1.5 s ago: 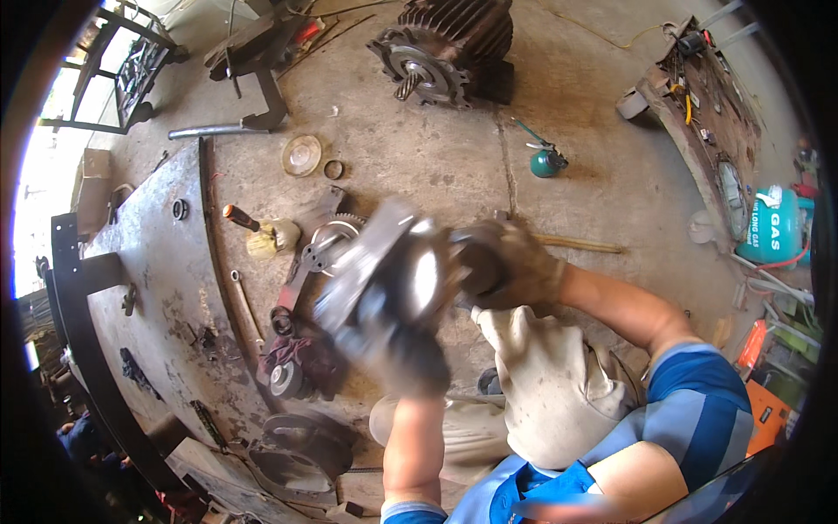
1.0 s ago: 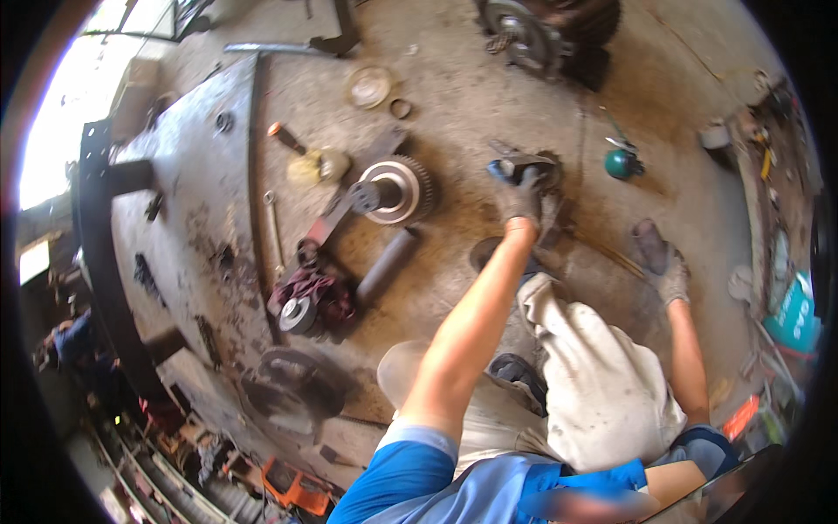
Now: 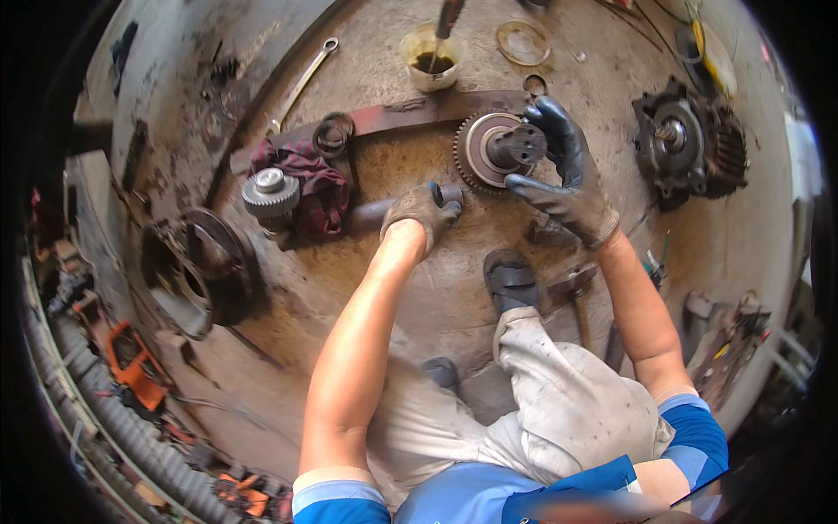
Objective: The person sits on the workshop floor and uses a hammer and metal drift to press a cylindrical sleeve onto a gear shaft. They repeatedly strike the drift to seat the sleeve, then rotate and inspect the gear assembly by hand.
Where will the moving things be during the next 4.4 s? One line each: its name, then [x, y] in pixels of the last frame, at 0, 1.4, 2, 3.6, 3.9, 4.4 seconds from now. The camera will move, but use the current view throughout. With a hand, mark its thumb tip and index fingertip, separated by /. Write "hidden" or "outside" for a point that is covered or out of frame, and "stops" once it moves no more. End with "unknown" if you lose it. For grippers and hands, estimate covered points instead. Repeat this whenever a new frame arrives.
gear shaft with bearing: [500, 149] [512, 164] [504, 153] stops
left hand: [455, 209]/[436, 202] [469, 174]/[467, 162] [458, 155]/[459, 149] [465, 180]/[466, 137] [474, 180]/[475, 133] [456, 183]/[457, 139]
right hand: [508, 181]/[541, 98] [584, 129]/[568, 136] [571, 125]/[552, 126] [548, 145]/[535, 129] [546, 144]/[533, 129] [551, 151]/[537, 130]

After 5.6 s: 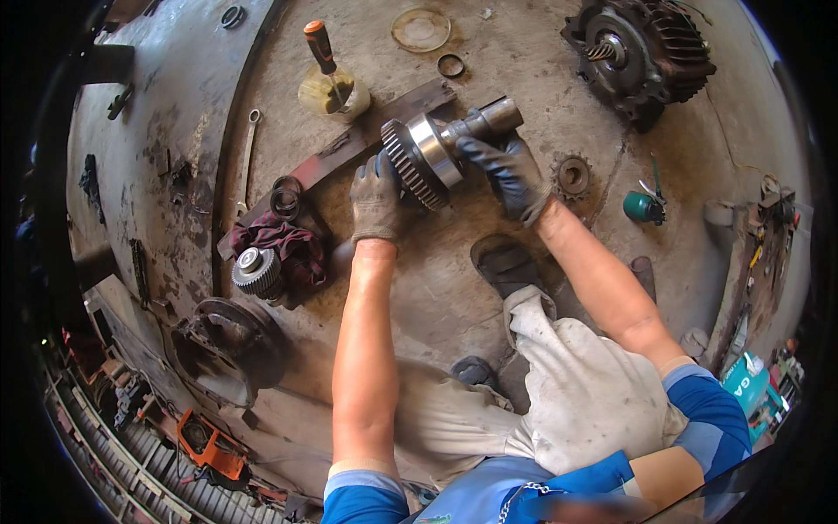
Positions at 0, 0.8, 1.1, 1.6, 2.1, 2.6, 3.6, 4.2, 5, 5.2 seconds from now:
gear shaft with bearing: [436, 152] [437, 150] [434, 151] [431, 153] [429, 153] [432, 153] [451, 141] [444, 143] [442, 147] [437, 149]
right hand: [478, 145]/[464, 128] [465, 116]/[451, 119] [509, 109]/[477, 115] [520, 101]/[497, 96] [484, 130]/[476, 111] [467, 129]/[457, 111] [491, 122]/[476, 108] [459, 150]/[447, 120] [501, 117]/[482, 135] [517, 99]/[494, 117]

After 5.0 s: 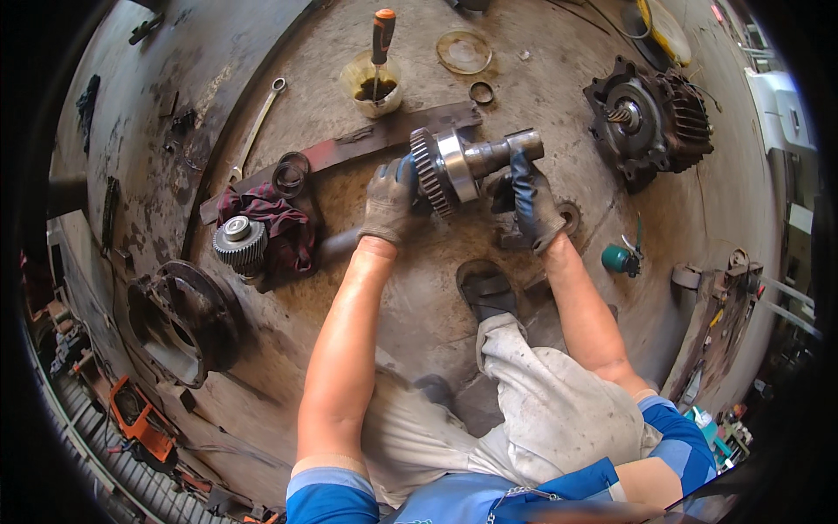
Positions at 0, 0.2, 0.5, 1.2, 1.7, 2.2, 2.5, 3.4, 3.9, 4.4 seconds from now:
left hand: [423, 196]/[415, 161] [423, 199]/[411, 164] [428, 208]/[409, 166] [427, 193]/[420, 155] [429, 191]/[419, 153] [423, 198]/[406, 159] [426, 195]/[406, 157] [438, 201]/[422, 155] [446, 192]/[426, 153] [432, 205]/[417, 160]
right hand: [519, 152]/[495, 164] [541, 139]/[514, 150] [537, 138]/[514, 146] [543, 133]/[517, 143] [516, 157]/[523, 138] [496, 166]/[537, 141] [505, 155]/[531, 135] [516, 139]/[506, 129] stops

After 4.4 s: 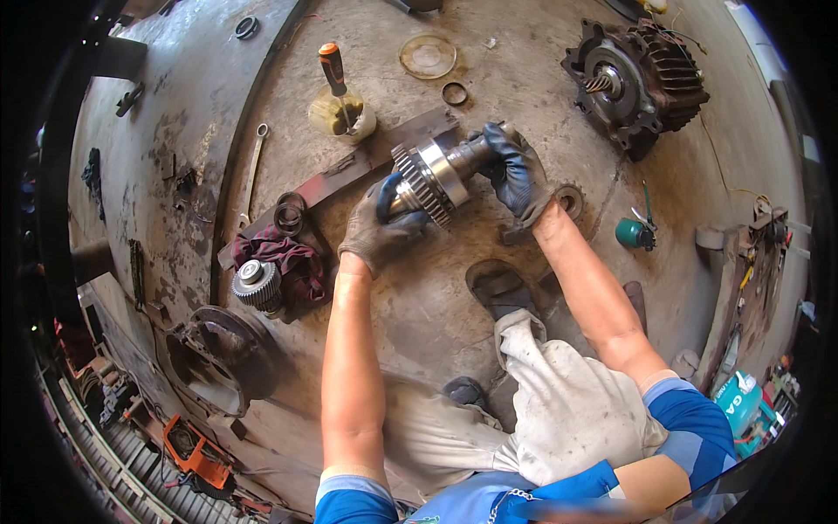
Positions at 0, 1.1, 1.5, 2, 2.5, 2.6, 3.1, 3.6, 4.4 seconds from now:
gear shaft with bearing: [439, 176] [452, 170] [473, 161] [430, 180] stops
rusty steel pipe sleeve: [635, 303] [635, 303] [635, 303] [635, 303] [635, 303] [635, 303] [635, 303] [638, 307] [450, 362]
left hand: [423, 218]/[403, 176] [417, 214]/[398, 178] [406, 211]/[383, 181] [428, 237]/[381, 181] [430, 213]/[389, 162] [421, 206]/[390, 160] [389, 208]/[377, 168] [401, 230]/[366, 168] unknown
right hand: [496, 133]/[487, 127] [500, 123]/[488, 129] [512, 97]/[498, 110] [404, 176]/[417, 149] [590, 196]/[585, 187] [597, 239]/[599, 231] [578, 296]/[597, 284] [621, 305]/[638, 286] [442, 203]/[451, 135]

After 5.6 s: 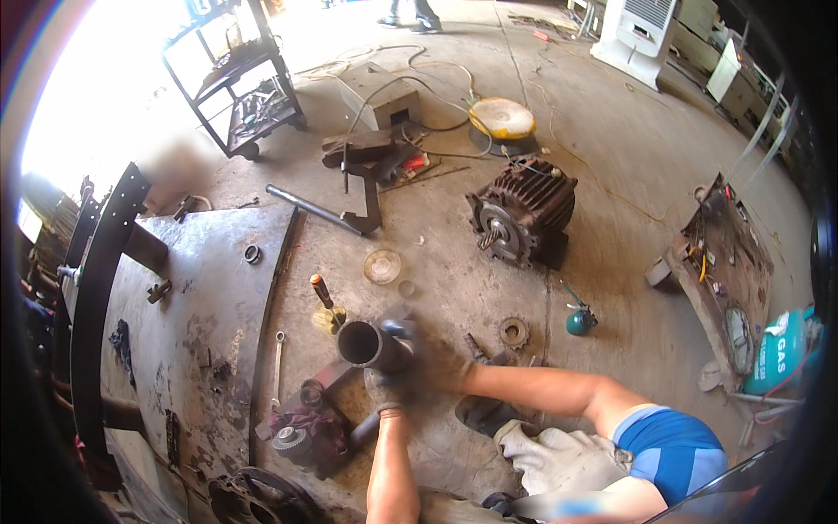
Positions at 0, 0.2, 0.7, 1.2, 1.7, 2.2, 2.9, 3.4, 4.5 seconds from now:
small steel sprocket: [513, 333] [513, 333] [513, 333] [513, 333] [510, 323] [463, 363] [391, 333] [323, 356] [340, 340]
left hand: [401, 363]/[377, 351] [409, 368]/[378, 350] [398, 371]/[371, 354] [409, 369]/[389, 357] [399, 387]/[350, 349] [476, 424]/[366, 383] [421, 367]/[326, 344] [406, 340]/[338, 314] [362, 361]/[263, 319]
right hand: [398, 372]/[401, 322] [493, 385]/[493, 360] [565, 380]/[577, 366] [501, 347]/[518, 310] [503, 332]/[515, 303] [492, 327]/[443, 354] [442, 345]/[402, 282] [384, 340]/[329, 301] [453, 309]/[429, 313]

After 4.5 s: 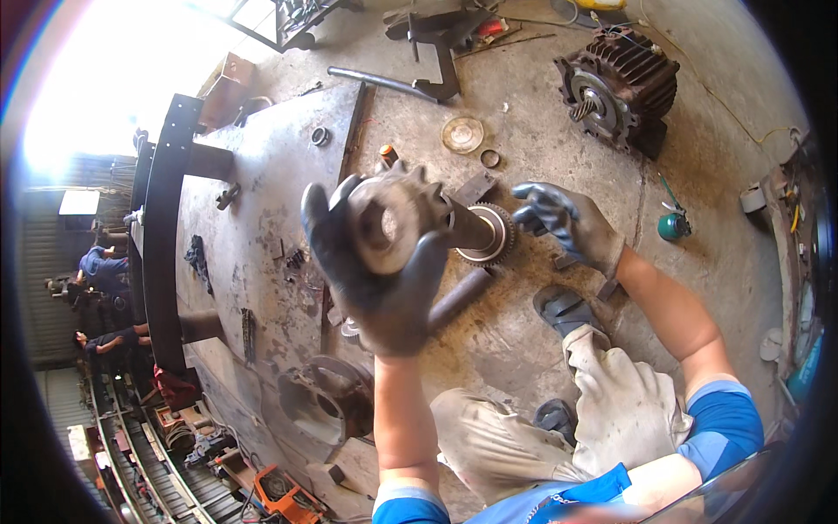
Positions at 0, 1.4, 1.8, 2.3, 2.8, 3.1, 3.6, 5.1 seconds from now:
small steel sprocket: [394, 220] [423, 211] [397, 233] [436, 220] [433, 219] [437, 219] [441, 209] [437, 210]
T-shaped metal drift: [566, 258] [574, 215] [399, 212] [422, 200] [417, 197] [415, 190] [413, 186] [408, 190]
wooden-handled sledgehammer: [610, 288] [610, 288] [610, 288] [631, 288] [630, 281] [636, 188] [421, 267] [446, 213]
left hand: [426, 244]/[309, 202] [465, 247]/[362, 198] [447, 255]/[359, 198] [447, 223]/[385, 191] [443, 210]/[399, 193] [446, 195]/[413, 190] [450, 186]/[401, 173] [444, 189]/[398, 179]
right hand: [542, 184]/[514, 187] [577, 226]/[567, 198] [422, 230]/[360, 196] [617, 285]/[625, 251] [631, 304]/[635, 305] [620, 233]/[613, 224] [455, 279]/[506, 256] [481, 240]/[530, 218]

